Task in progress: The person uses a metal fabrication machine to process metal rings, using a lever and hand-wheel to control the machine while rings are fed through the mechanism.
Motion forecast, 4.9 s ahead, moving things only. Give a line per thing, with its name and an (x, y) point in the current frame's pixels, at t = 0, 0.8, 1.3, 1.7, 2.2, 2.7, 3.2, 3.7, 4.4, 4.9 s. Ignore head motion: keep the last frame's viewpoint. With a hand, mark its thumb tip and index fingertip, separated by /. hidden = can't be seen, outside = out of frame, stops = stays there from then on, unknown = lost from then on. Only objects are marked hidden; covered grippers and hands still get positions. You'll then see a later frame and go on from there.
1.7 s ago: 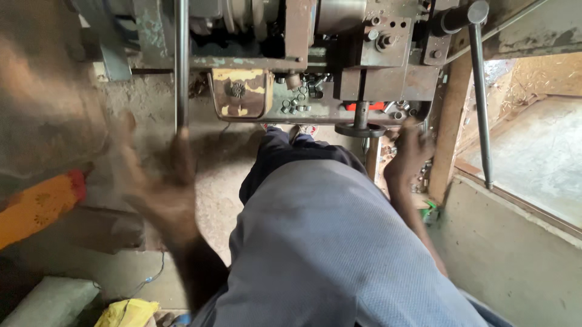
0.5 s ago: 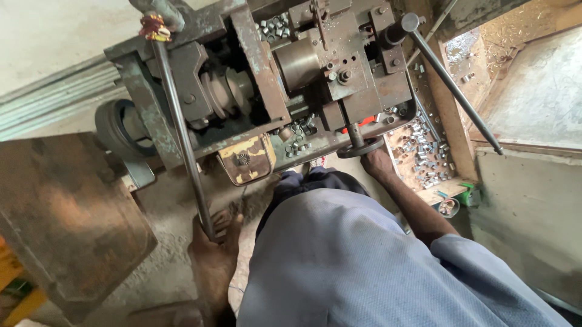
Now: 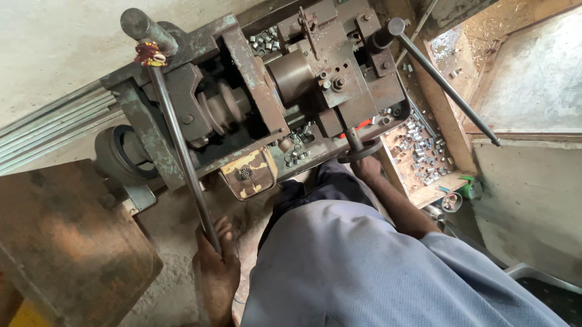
long steel lever with knob end: (182, 154) (138, 171) stops
round metal hand-wheel: (359, 151) (397, 150) hidden hidden hidden (332, 148) stops
dark steel lever with round hub: (448, 88) (448, 88) (448, 88) (448, 88) (361, 92) (386, 59) (413, 73) (462, 110) (444, 70) (330, 41)
left hand: (224, 233)/(217, 221) (451, 128)/(487, 93) outside outside outside (483, 262)/(536, 223) (264, 245)/(269, 244) (253, 232)/(258, 211) (245, 257)/(242, 253) (247, 265)/(242, 261)
right hand: (350, 157)/(350, 156) (410, 136)/(416, 131) (455, 109)/(469, 100) (453, 110)/(466, 100) (383, 109)/(394, 97) (390, 89)/(413, 92) (410, 88)/(425, 89) (453, 125)/(461, 131) (433, 82)/(444, 90) (320, 48)/(336, 51)

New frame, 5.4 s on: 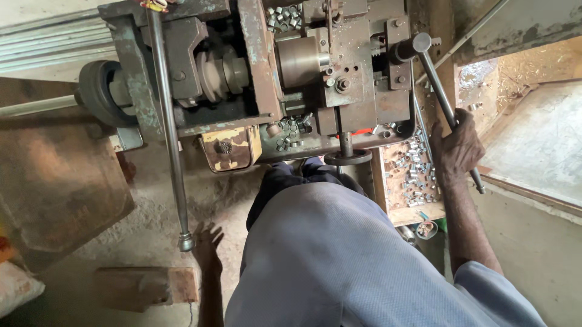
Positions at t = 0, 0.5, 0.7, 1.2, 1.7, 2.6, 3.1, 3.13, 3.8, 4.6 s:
long steel lever with knob end: (169, 123) (169, 123) (169, 123) (169, 123) (203, 108) (181, 107) (179, 108) (178, 109) (170, 106) (161, 120)
round metal hand-wheel: (347, 157) (347, 157) (347, 157) (347, 157) (372, 176) (373, 174) (371, 173) (371, 173) (378, 171) (375, 176)
dark steel lever with round hub: (450, 116) (481, 158) stops
left hand: (211, 228)/(205, 219) (260, 238)/(259, 233) (258, 238)/(258, 234) (225, 230)/(226, 223) (170, 223)/(166, 194) (123, 180)/(101, 170) (121, 154)/(95, 150) (121, 153)/(96, 150) (149, 165)/(96, 163) (77, 199)/(72, 179)
right hand: (441, 122)/(459, 115) (396, 214)/(398, 195) (388, 225)/(386, 211) (386, 227)/(384, 220) (349, 187)/(343, 178) (353, 168)/(354, 168) (352, 168)/(359, 165) (351, 168)/(358, 166) (341, 174)/(345, 174) (373, 187)/(373, 190)

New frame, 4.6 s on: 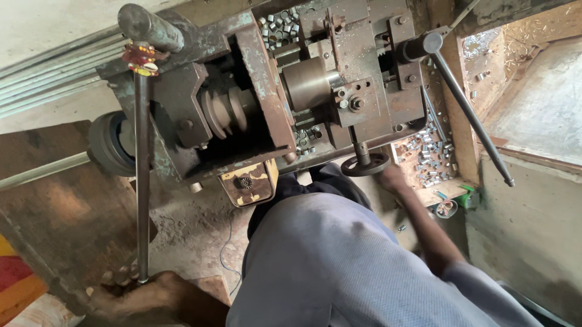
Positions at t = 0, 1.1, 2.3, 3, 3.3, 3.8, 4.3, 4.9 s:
left hand: (96, 301)/(84, 281) (89, 301)/(96, 276) (90, 291)/(79, 276) (91, 293)/(90, 275) (104, 292)/(104, 274) (147, 266)/(118, 286) (125, 290)/(101, 285) (92, 316)/(91, 283)
right hand: (368, 169)/(369, 170) (384, 160)/(369, 170) (404, 150)/(391, 173) (340, 169)/(342, 168) (368, 179)/(361, 183) (363, 169)/(359, 164) (339, 171)/(339, 173) (356, 176)/(353, 180)

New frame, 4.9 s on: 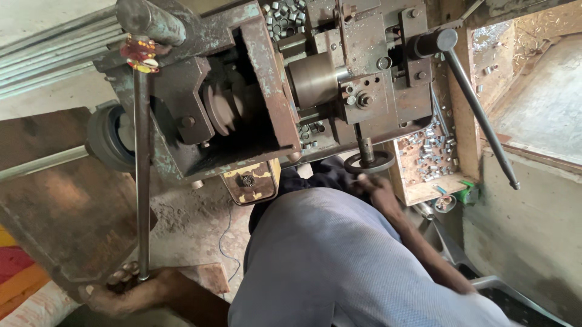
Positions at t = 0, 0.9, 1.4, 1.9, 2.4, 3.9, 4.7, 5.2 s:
long steel lever with knob end: (143, 173) (144, 172) (144, 172) (143, 170) (145, 170) (138, 172) (157, 155) (147, 169)
left hand: (95, 310)/(94, 276) (120, 278)/(88, 283) (129, 273)/(96, 283) (137, 274)/(95, 285) (116, 293)/(94, 279) (102, 298)/(88, 271) (107, 272)/(100, 258) (111, 298)/(95, 275)
right hand: (362, 175)/(359, 179) (409, 150)/(393, 173) (360, 166)/(357, 175) (357, 174)/(353, 171) (359, 179)/(352, 178) (408, 149)/(390, 171) (356, 174)/(355, 167) (363, 180)/(360, 173)

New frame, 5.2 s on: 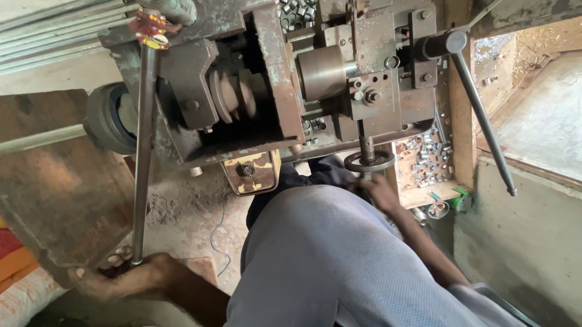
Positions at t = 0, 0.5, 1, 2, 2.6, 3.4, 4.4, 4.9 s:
left hand: (98, 281)/(82, 257) (96, 293)/(77, 264) (85, 282)/(84, 254) (116, 276)/(82, 270) (96, 286)/(92, 253) (100, 273)/(81, 261) (125, 271)/(84, 262) (136, 253)/(97, 273)
right hand: (359, 178)/(356, 172) (383, 165)/(368, 171) (409, 154)/(394, 175) (376, 176)/(369, 177) (352, 175)/(352, 168) (407, 153)/(387, 172) (362, 164)/(361, 166) (363, 168)/(360, 165)

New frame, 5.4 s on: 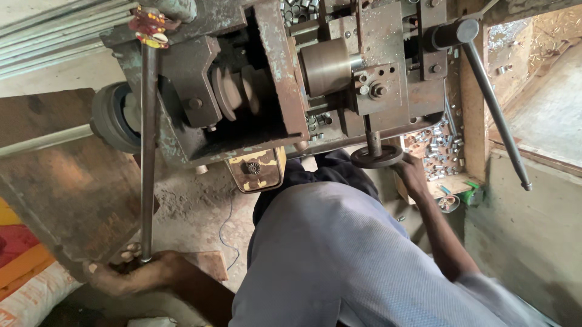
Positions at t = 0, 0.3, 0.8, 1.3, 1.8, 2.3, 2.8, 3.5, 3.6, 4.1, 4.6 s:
left hand: (125, 255)/(92, 264) (123, 255)/(92, 261) (130, 257)/(95, 266) (126, 260)/(96, 260) (150, 254)/(98, 267) (133, 249)/(97, 272) (142, 257)/(98, 265) (137, 267)/(104, 267) (118, 277)/(96, 262) (141, 249)/(102, 269) (146, 252)/(100, 272)
right hand: (386, 164)/(382, 159) (381, 162)/(371, 169) (417, 146)/(402, 170) (407, 152)/(390, 167) (392, 168)/(384, 174) (364, 163)/(356, 161) (359, 170)/(359, 165) (420, 147)/(401, 169) (420, 146)/(401, 169) (377, 164)/(374, 168) (372, 178)/(366, 183)

